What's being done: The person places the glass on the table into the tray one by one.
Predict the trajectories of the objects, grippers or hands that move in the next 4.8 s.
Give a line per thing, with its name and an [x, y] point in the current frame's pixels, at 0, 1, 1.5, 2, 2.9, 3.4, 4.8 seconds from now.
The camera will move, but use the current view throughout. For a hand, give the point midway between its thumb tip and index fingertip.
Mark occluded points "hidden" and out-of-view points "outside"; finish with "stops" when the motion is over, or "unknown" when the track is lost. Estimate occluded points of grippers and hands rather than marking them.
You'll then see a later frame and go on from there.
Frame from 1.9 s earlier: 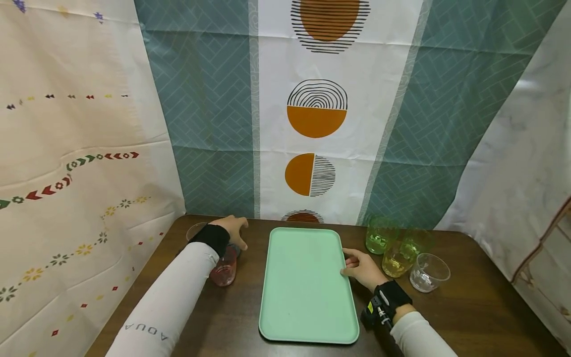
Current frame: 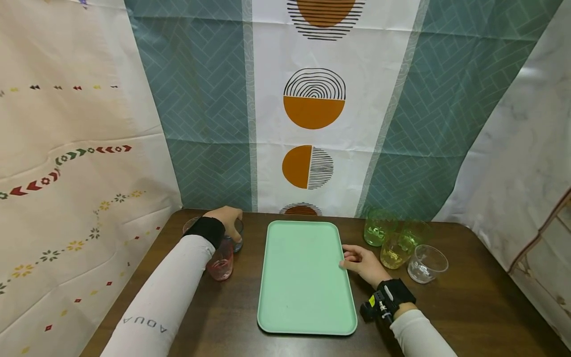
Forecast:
blue glass: [233, 237] [250, 228] [261, 224] [275, 220] [280, 223] stops
left hand: [238, 230] [257, 225] [269, 222] [281, 218] [287, 220] stops

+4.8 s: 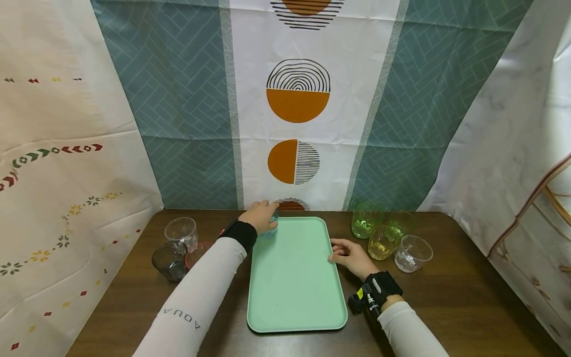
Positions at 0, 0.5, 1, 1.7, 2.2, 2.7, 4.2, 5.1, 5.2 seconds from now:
clear glass: [182, 234] [182, 234] [182, 234] [182, 234] [182, 234] [183, 236] [186, 234] [202, 226] [205, 225]
left hand: [275, 214] [273, 212] [258, 208] [207, 211] [187, 221] [189, 228] [191, 229] [208, 214] [211, 214]

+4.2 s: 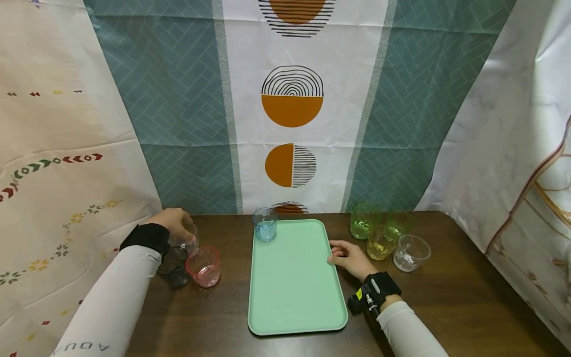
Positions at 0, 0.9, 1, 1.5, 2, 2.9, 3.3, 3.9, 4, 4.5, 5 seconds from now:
clear glass: [186, 238] [201, 229] [205, 229] [222, 230] [238, 233] [260, 246] [266, 252] stops
left hand: [190, 234] [207, 219] [210, 219] [228, 221] [246, 228] [267, 238] [275, 245] stops

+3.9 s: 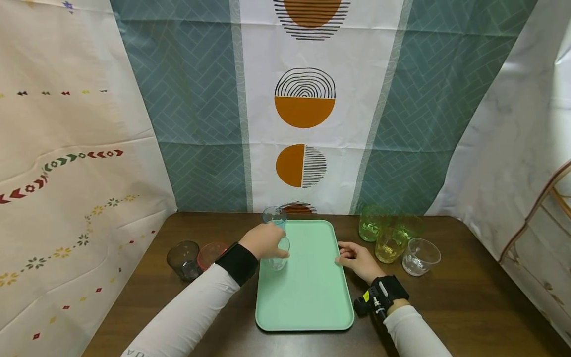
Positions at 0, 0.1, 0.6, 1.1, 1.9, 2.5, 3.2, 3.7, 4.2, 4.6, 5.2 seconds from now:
left hand: [283, 250] [284, 248] [283, 248] [283, 246] [280, 244] [261, 248] [232, 250] [202, 252] [192, 257] stops

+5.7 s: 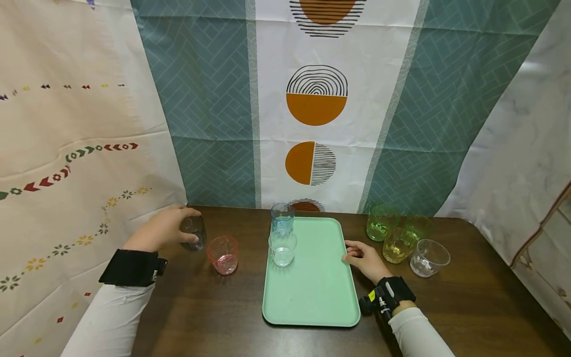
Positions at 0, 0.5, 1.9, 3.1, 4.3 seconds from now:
dark gray glass: [192, 233] [206, 220] [262, 246] [286, 280] [286, 285]
left hand: [196, 228] [211, 217] [267, 248] [291, 284] [292, 288]

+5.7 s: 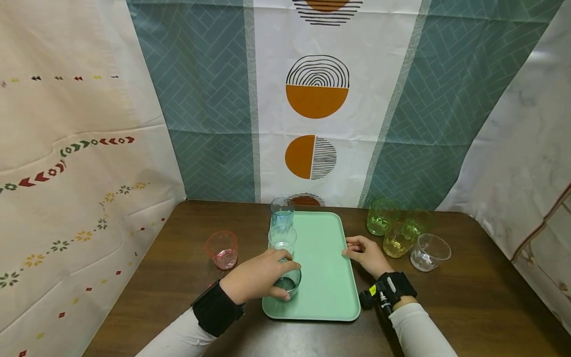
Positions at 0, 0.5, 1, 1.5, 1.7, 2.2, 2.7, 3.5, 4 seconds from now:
left hand: [292, 284] [287, 271] [265, 248] [242, 242] [236, 244] [231, 246] [231, 246] [233, 245] [238, 233]

